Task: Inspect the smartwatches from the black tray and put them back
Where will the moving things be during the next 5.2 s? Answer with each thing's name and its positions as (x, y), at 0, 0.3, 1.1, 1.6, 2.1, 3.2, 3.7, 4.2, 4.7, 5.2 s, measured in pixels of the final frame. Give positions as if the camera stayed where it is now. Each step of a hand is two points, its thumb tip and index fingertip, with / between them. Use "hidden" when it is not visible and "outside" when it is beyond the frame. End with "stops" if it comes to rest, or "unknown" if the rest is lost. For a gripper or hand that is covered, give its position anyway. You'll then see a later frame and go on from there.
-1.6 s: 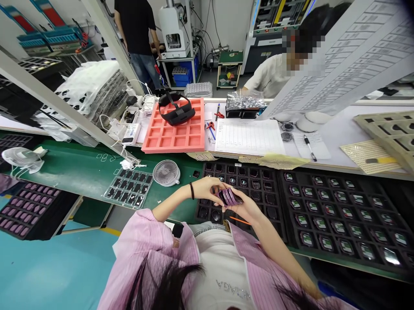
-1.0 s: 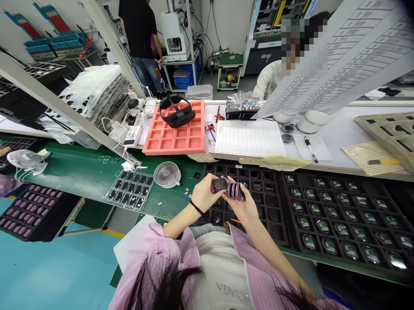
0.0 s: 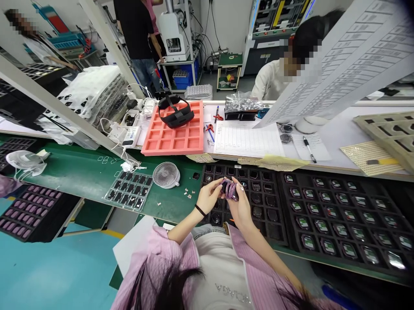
left hand: (223, 185)/(225, 179) (224, 188)/(227, 180) (189, 196)/(191, 193) (191, 193)/(191, 194) (218, 189)/(217, 188) (193, 193)/(195, 191) (208, 179)/(209, 177) (224, 180)/(225, 179) (223, 184)/(227, 178) (220, 190)/(224, 180)
right hand: (237, 185)/(233, 179) (240, 185)/(235, 180) (233, 182)/(226, 184) (233, 181)/(226, 183) (235, 183)/(229, 181) (229, 183)/(222, 184) (231, 180)/(224, 179) (233, 182)/(227, 178) (233, 184)/(231, 179) (232, 183)/(230, 176)

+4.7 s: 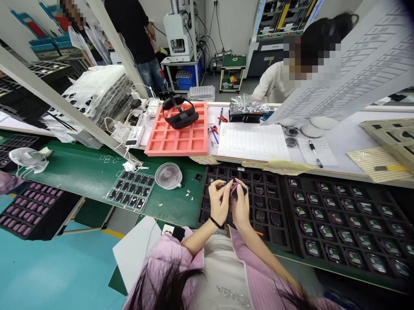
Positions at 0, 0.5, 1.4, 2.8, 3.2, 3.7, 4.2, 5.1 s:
stack of purple smartwatches: (234, 189) (233, 189) (234, 193) (254, 187) (245, 193) (243, 194) (243, 202) (261, 205)
left hand: (228, 188)/(232, 181) (225, 193)/(230, 183) (194, 195)/(194, 194) (253, 188)/(252, 180) (246, 203)/(252, 185) (239, 200)/(246, 192) (247, 213)/(251, 195) (239, 201)/(232, 187)
right hand: (239, 187)/(236, 182) (238, 186)/(235, 179) (240, 186)/(235, 183) (257, 183)/(251, 174) (248, 187)/(245, 179) (239, 195)/(245, 181) (244, 202)/(239, 195) (257, 204)/(252, 199)

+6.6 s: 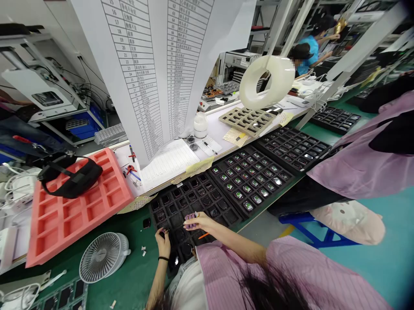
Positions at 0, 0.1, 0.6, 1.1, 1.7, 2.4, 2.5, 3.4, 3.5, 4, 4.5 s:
stack of purple smartwatches: (191, 220) (190, 220) (188, 219) (181, 224) (187, 217) hidden hidden hidden hidden hidden hidden
small stack of purple smartwatches: hidden hidden hidden hidden hidden hidden hidden (211, 205) (210, 204) (207, 205) (199, 206)
left hand: (165, 230)/(162, 229) (165, 231)/(163, 229) (169, 230)/(167, 224) (170, 230)/(165, 222) (188, 224)/(187, 211) (181, 227)/(180, 216) (181, 229)/(181, 219) (146, 259)/(145, 258) (146, 259)/(146, 258) (146, 259)/(147, 255) (172, 228)/(173, 227)
right hand: (185, 223)/(187, 220) (184, 223)/(186, 220) (181, 223)/(183, 220) (174, 228)/(177, 224) (182, 218)/(184, 216) (198, 207)/(196, 205) (204, 201)/(203, 199) (206, 205)/(211, 205) (206, 205)/(209, 203) (204, 204)/(205, 203) (197, 201)/(196, 201)

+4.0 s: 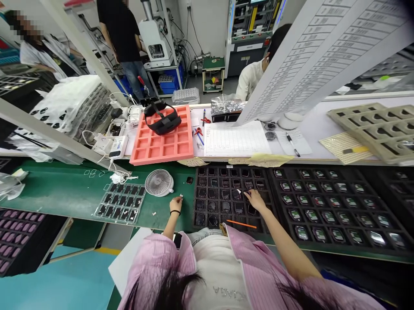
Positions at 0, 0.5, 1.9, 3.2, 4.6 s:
small stack of purple smartwatches: (248, 195) (245, 191) (218, 213) (226, 185) (225, 194)
left hand: (181, 199)/(183, 198) (217, 194)/(217, 193) (202, 201)/(198, 197) (222, 185)/(224, 182) (229, 201)/(229, 184)
right hand: (245, 192)/(247, 192) (246, 186)/(242, 186) (214, 207)/(212, 205) (227, 180)/(226, 174) (226, 194)/(220, 187)

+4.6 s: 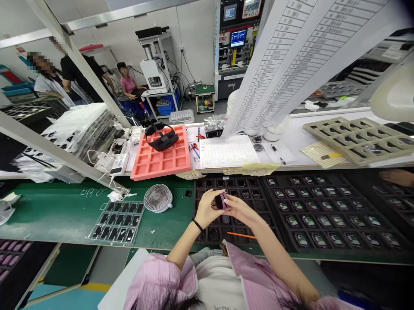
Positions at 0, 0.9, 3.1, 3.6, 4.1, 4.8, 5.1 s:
small stack of purple smartwatches: (222, 201) (228, 208) (224, 204) (243, 216) (265, 207) (260, 200) hidden
orange pry stick: (241, 235) (241, 235) (241, 235) (241, 235) (241, 235) (247, 228) (234, 219)
left hand: (226, 208)/(225, 191) (222, 223)/(217, 194) (226, 215)/(224, 192) (247, 224)/(251, 212) (252, 205)/(254, 198) (244, 236)/(241, 233) (228, 224)/(232, 224)
right hand: (223, 200)/(217, 195) (227, 210)/(223, 206) unknown

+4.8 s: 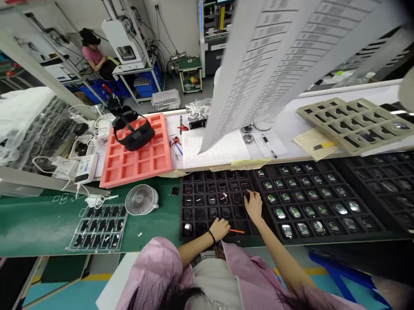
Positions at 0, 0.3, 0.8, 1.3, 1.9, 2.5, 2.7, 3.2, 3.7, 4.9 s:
orange pry stick: (234, 230) (224, 224) (178, 208) (184, 193) (184, 196) (182, 198) (182, 199) (173, 197) (169, 217) (195, 189)
purple smartwatch: hidden hidden (186, 181) (189, 186) (186, 190) (185, 194) (185, 194) (178, 195) (187, 179) hidden
left hand: (231, 232)/(229, 230) (216, 224)/(220, 222) (176, 209)/(180, 210) (180, 192)/(187, 201) (180, 196)/(188, 205) (178, 199)/(183, 208) (178, 199)/(183, 210) (174, 196)/(175, 204) (171, 217)/(171, 224) (191, 190)/(196, 200)
right hand: (245, 196)/(244, 191) (210, 184)/(207, 183) (182, 179)/(182, 179) (185, 180)/(184, 182) (180, 182)/(183, 184) (178, 185)/(181, 189) (178, 185)/(180, 192) (173, 189)/(177, 191) (185, 175)/(186, 174) (191, 178)/(196, 181)

